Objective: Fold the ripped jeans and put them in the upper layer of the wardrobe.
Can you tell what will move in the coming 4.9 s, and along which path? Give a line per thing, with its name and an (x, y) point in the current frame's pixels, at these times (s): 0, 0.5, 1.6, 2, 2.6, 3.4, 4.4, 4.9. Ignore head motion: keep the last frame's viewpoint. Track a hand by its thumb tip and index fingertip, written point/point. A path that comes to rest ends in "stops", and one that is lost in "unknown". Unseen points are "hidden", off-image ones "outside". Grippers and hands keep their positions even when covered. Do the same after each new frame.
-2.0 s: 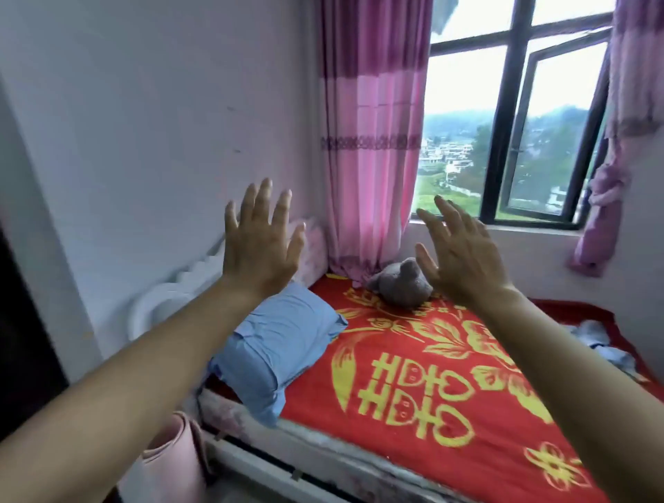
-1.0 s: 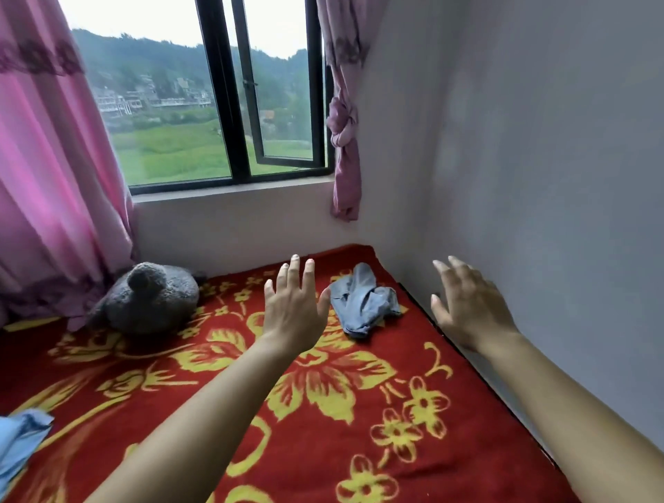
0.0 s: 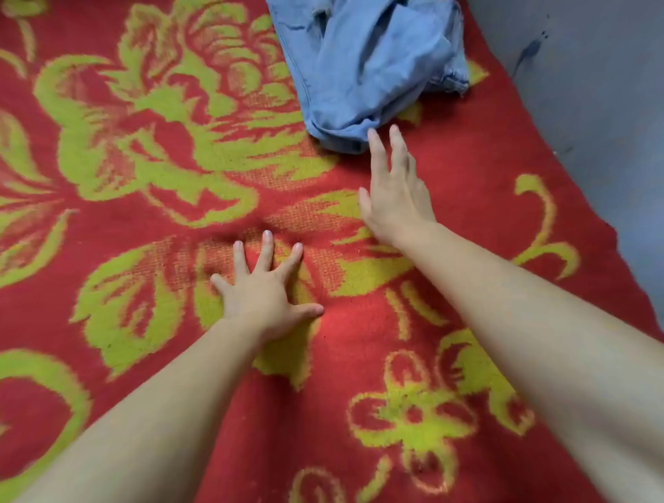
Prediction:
light blue ripped jeans: (365, 60) (355, 125) (216, 443) (214, 464) outside hidden hidden hidden
left hand: (325, 308)/(299, 242) (318, 305)/(297, 241) outside/(10, 469) outside/(254, 452) outside unknown
right hand: (368, 190)/(376, 133) (366, 214)/(366, 216) (381, 444)/(413, 404) outside (376, 490)/(380, 495) unknown

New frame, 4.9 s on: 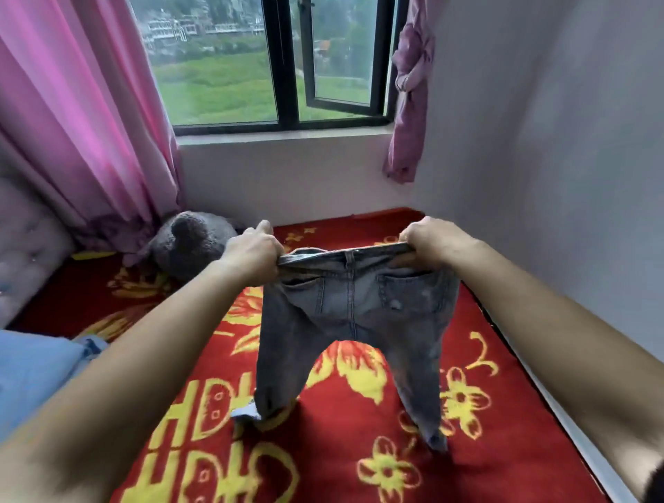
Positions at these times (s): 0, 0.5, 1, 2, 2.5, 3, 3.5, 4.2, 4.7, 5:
light blue ripped jeans: (351, 311) (341, 351) (300, 201) (301, 400) (321, 463) (322, 475) (326, 494) (324, 489) (316, 476) (296, 464)
left hand: (287, 272)/(287, 266) (281, 335)/(270, 330) (216, 135)/(224, 132) (255, 499)/(267, 489) outside outside outside outside outside outside
right hand: (389, 268)/(412, 257) (421, 299)/(423, 305) (382, 114)/(371, 104) (382, 458)/(374, 451) outside outside (393, 458)/(400, 454) (388, 459)/(387, 449) (359, 454)/(354, 448) (267, 472)/(264, 464)

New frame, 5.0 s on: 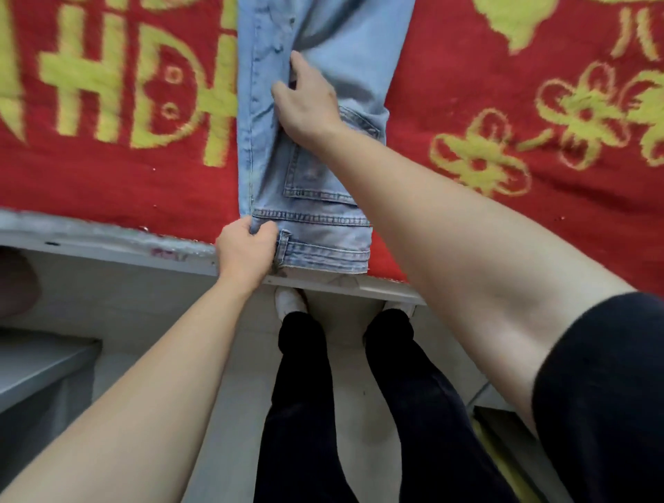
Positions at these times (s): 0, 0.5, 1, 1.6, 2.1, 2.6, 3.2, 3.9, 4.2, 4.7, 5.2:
light blue ripped jeans: (337, 88) (294, 112) (313, 144) (320, 81) (322, 56) (325, 10) (318, 12) (311, 15) (315, 8) (318, 10) outside
left hand: (269, 225)/(258, 242) (241, 200)/(233, 209) (248, 198)/(241, 216) (251, 84)/(233, 77) outside outside outside outside outside outside outside
right hand: (278, 85)/(273, 74) (317, 104)/(327, 84) (357, 183)/(366, 205) (389, 75)/(407, 67) outside outside outside outside outside outside outside

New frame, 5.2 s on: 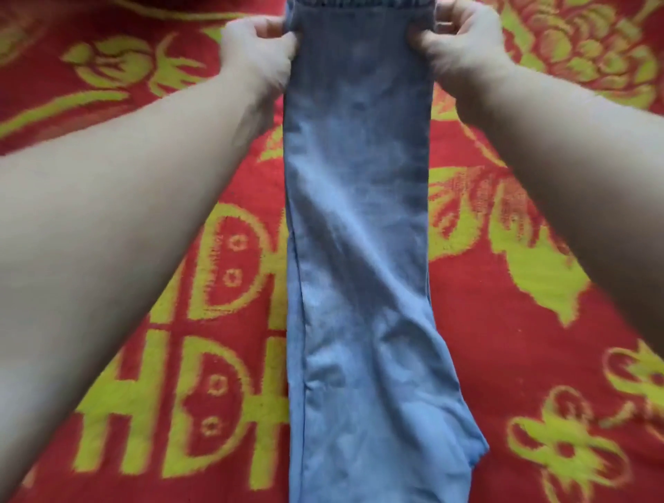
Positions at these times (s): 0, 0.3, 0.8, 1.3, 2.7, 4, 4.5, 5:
light blue ripped jeans: (363, 290) (377, 376) (377, 421) (373, 405) (374, 405) outside outside outside
left hand: (313, 45)/(310, 39) (289, 176)/(305, 154) (303, 336)/(319, 327) (342, 325)/(322, 242) (311, 250)/(309, 226) outside outside outside
right hand: (406, 38)/(405, 38) (422, 160)/(397, 142) (418, 332)/(398, 324) (381, 318)/(384, 258) (410, 244)/(404, 224) outside outside outside

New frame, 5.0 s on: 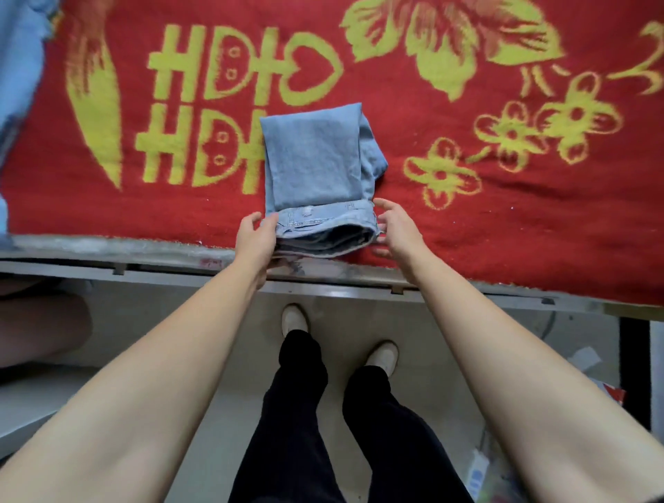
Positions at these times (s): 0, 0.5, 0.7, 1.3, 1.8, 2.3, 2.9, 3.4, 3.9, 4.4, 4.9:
light blue ripped jeans: (322, 178) (311, 149) (310, 145) (311, 140) (311, 140) (312, 134) (316, 229) (270, 202) hidden hidden hidden
left hand: (276, 217)/(272, 219) (274, 118)/(267, 127) (293, 143)/(286, 120) (302, 149)/(293, 123) (293, 190)/(304, 156) (285, 175)/(299, 139) (294, 262)/(299, 228) (225, 236)/(233, 169) unknown
right hand: (379, 218)/(369, 204) (349, 117)/(356, 118) (340, 134)/(348, 114) (333, 148)/(346, 124) (341, 183)/(333, 151) (339, 170)/(324, 136) (351, 241)/(338, 213) (318, 206)/(309, 185) unknown

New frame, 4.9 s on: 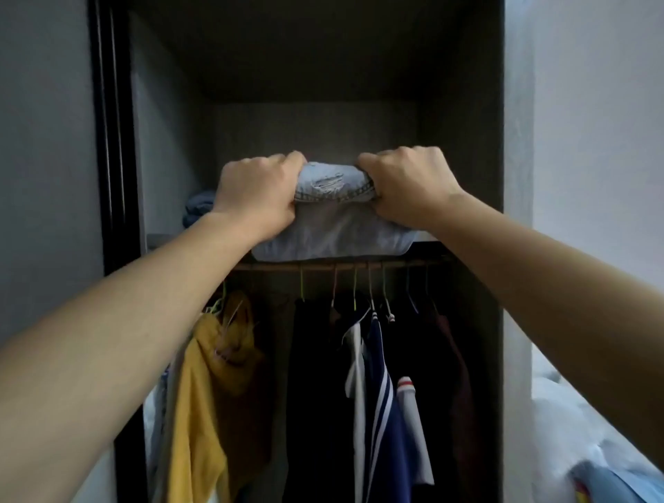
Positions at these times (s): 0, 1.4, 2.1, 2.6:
light blue ripped jeans: (332, 209) (315, 202) (317, 207) (321, 205)
left hand: (287, 196)/(298, 169) (294, 207)/(301, 203) (297, 228)/(302, 203) (308, 211)/(304, 205)
right hand: (370, 195)/(368, 176) (332, 207)/(332, 202) (337, 225)/(333, 213) (341, 214)/(340, 201)

